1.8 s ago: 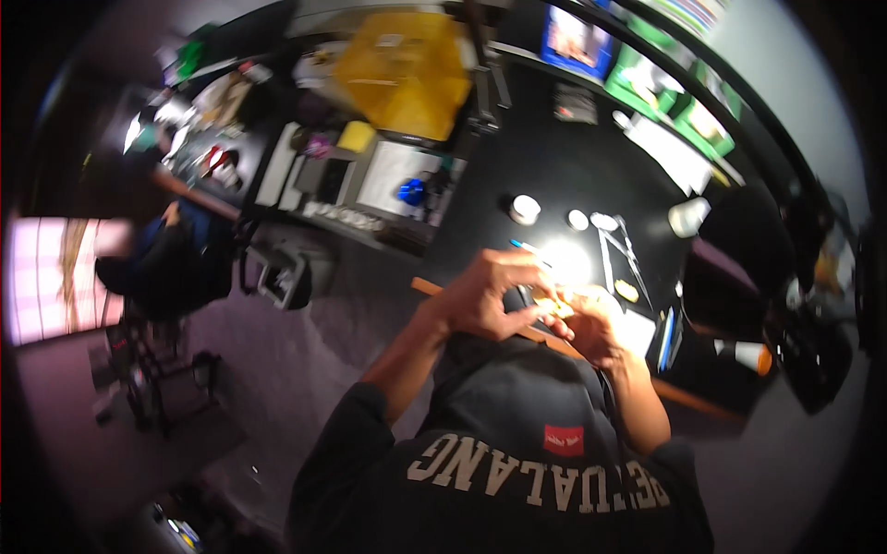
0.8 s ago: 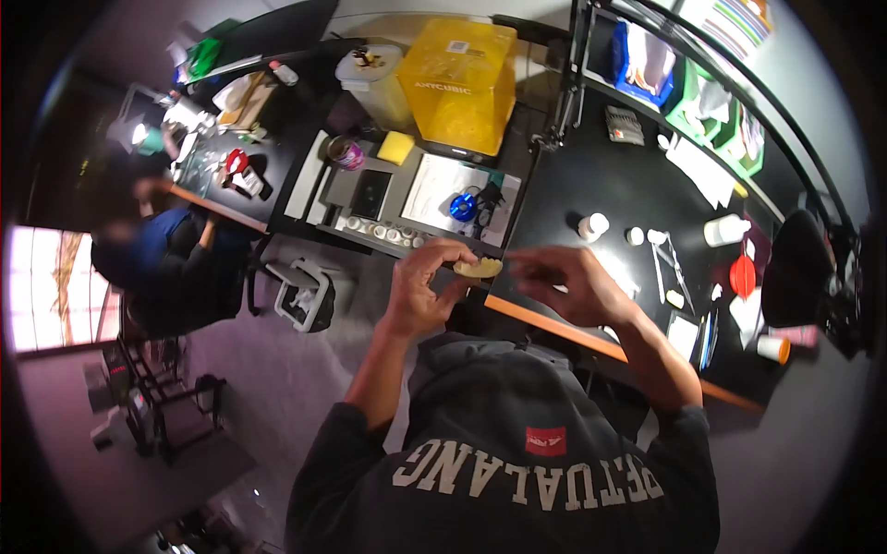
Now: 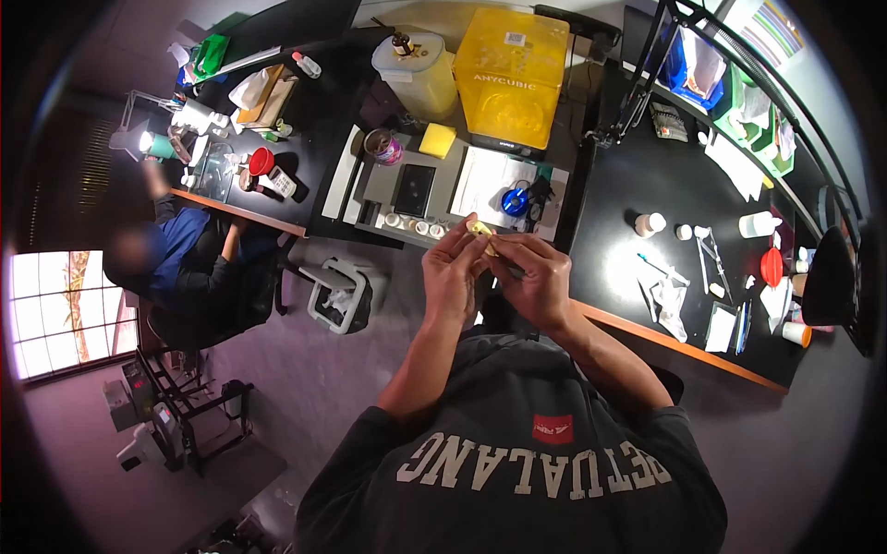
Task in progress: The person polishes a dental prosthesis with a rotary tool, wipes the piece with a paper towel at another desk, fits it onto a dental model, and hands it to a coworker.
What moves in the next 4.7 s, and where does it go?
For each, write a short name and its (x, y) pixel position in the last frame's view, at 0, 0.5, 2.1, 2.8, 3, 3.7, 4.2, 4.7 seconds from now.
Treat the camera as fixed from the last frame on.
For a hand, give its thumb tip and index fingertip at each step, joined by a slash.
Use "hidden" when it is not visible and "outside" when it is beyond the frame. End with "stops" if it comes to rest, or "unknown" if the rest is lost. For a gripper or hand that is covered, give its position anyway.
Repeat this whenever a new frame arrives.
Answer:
yellowish dental model with prosthesis: (482, 234) (278, 244) hidden hidden hidden hidden hidden hidden
small yellowish dental model: (717, 289) (717, 289) (717, 289) (717, 289) (714, 290) (699, 264) (691, 269) (681, 267)
left hand: (482, 239)/(475, 216) (277, 248)/(274, 244) (262, 243)/(267, 242) (486, 304)/(487, 296) (504, 287)/(504, 278) (671, 272)/(667, 258) (689, 277)/(686, 252) (675, 269)/(676, 249)
right hand: (495, 257)/(497, 240) (575, 282)/(574, 272) (587, 321)/(588, 318) (719, 306)/(724, 297) (719, 294)/(725, 290) (704, 271)/(707, 268) (688, 284)/(702, 257) (684, 285)/(692, 266)

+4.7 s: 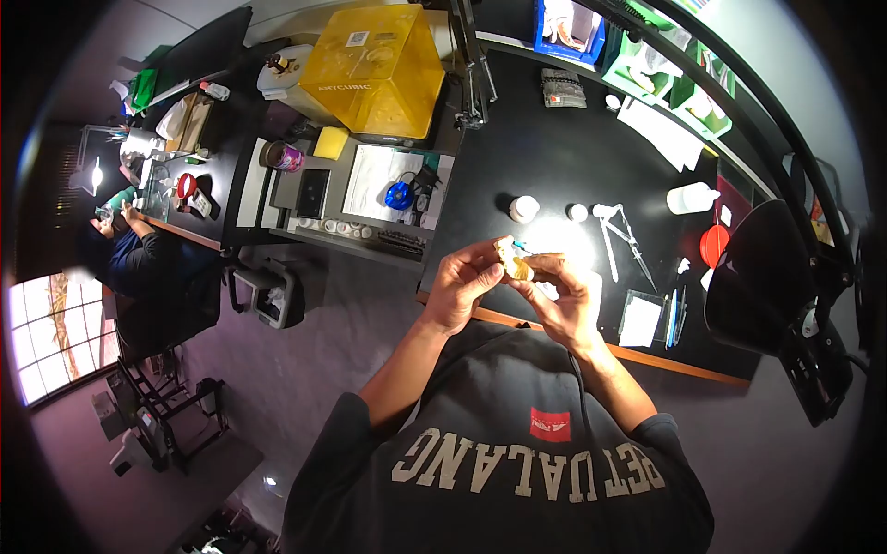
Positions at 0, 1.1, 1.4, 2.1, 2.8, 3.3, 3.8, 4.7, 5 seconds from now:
small yellowish dental model: (516, 263) (631, 81) hidden hidden hidden hidden hidden hidden hidden
left hand: (498, 268)/(508, 242) (434, 293)/(436, 278) (450, 288)/(452, 275) (480, 297)/(478, 285) (486, 297)/(482, 288) (486, 283)/(474, 297) (483, 276)/(475, 293) stops
right hand: (514, 286)/(523, 263) (632, 73)/(634, 78) (619, 138)/(616, 133) (561, 291)/(568, 275) (572, 297)/(577, 279) stops

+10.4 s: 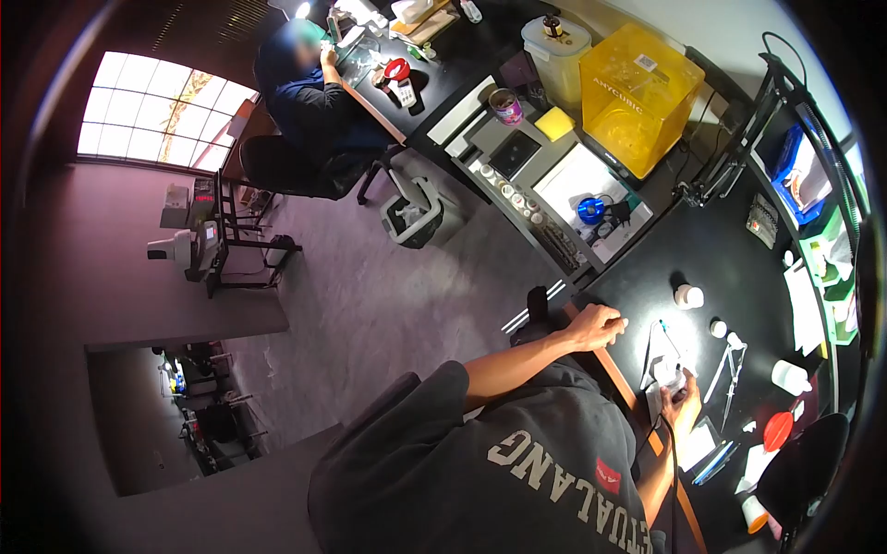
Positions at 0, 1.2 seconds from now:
left hand: (627, 322)/(616, 334) (423, 234)/(428, 244)
right hand: (665, 392)/(684, 373) (580, 344)/(577, 336)

